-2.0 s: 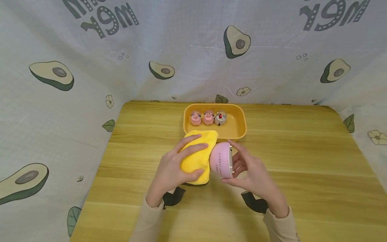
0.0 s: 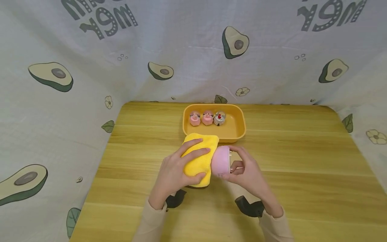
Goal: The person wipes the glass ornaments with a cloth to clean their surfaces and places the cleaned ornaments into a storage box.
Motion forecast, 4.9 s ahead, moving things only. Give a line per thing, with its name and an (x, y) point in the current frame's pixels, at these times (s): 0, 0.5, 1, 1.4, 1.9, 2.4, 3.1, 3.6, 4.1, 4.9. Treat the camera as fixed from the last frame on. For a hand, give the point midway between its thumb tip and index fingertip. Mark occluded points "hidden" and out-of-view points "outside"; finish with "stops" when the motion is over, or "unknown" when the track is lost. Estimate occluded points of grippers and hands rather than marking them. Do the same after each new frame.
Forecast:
yellow cleaning cloth with black trim: (199, 159) (198, 160) (197, 152) (193, 151) (193, 150) (191, 151) (189, 152) (188, 154) (193, 156) (192, 158)
glass snow globe with pink base: (215, 161) (214, 163) (218, 159) (217, 157) (217, 154) (221, 156) hidden hidden (240, 157) (225, 158)
left hand: (215, 163) (213, 162) (216, 158) (210, 157) (208, 157) (202, 153) (192, 152) (190, 153) (195, 155) (196, 156)

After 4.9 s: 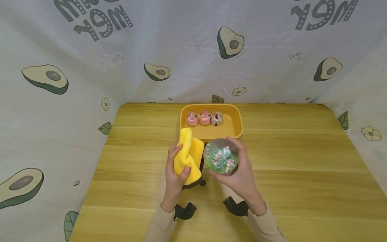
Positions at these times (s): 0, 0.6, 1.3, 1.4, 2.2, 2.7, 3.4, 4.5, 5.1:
yellow cleaning cloth with black trim: (189, 158) (188, 161) (190, 161) (191, 161) (199, 159) (193, 160) (200, 159) (193, 158) (199, 161)
glass snow globe with pink base: (221, 157) (218, 159) (215, 160) (214, 160) (221, 160) (215, 163) (220, 159) (213, 156) (218, 160)
left hand: (193, 156) (193, 159) (198, 159) (197, 158) (216, 165) (208, 160) (217, 165) (210, 161) (215, 164)
right hand: (226, 157) (222, 158) (223, 160) (223, 162) (231, 161) (225, 169) (231, 156) (227, 159) (228, 158)

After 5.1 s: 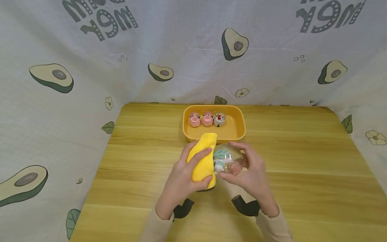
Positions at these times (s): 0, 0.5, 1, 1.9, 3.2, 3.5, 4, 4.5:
yellow cleaning cloth with black trim: (202, 161) (198, 159) (202, 163) (201, 162) (195, 160) (195, 162) (203, 164) (194, 167)
glass snow globe with pink base: (221, 161) (218, 160) (221, 162) (220, 162) (215, 160) (215, 164) (222, 162) (215, 168)
left hand: (218, 165) (213, 161) (217, 166) (217, 165) (211, 162) (211, 163) (219, 168) (209, 164)
right hand: (231, 159) (231, 161) (230, 161) (228, 159) (227, 162) (226, 167) (231, 156) (229, 170)

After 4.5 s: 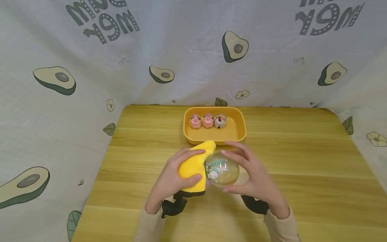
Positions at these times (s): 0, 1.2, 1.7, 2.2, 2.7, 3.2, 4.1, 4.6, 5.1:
yellow cleaning cloth with black trim: (195, 168) (198, 168) (203, 158) (200, 160) (198, 168) (193, 167) (175, 170) (154, 179) (149, 183)
glass snow globe with pink base: (215, 169) (219, 169) (224, 158) (224, 157) (225, 160) (225, 156) (229, 152) (231, 147) (235, 139)
left hand: (210, 165) (214, 167) (220, 163) (214, 166) (209, 168) (204, 166) (186, 170) (165, 176) (162, 181)
right hand: (229, 172) (228, 172) (237, 154) (240, 150) (242, 149) (241, 151) (239, 150) (240, 144) (245, 135)

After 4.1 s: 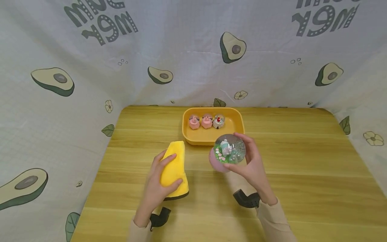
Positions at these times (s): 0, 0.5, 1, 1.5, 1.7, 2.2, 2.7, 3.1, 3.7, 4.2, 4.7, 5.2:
yellow cleaning cloth with black trim: (174, 171) (153, 180) (148, 184) (155, 189) stops
glass snow globe with pink base: (227, 152) (229, 147) (233, 139) (235, 134) (235, 133) (236, 129) (234, 126) (234, 124) (232, 125) stops
left hand: (185, 170) (164, 177) (161, 182) (174, 188) (175, 189) (179, 192) (181, 192) (181, 192) (178, 188) (176, 183) (178, 180) (182, 181)
right hand: (238, 150) (239, 144) (244, 135) (245, 130) (245, 129) (245, 124) (244, 120) (244, 118) (242, 119) (240, 121) stops

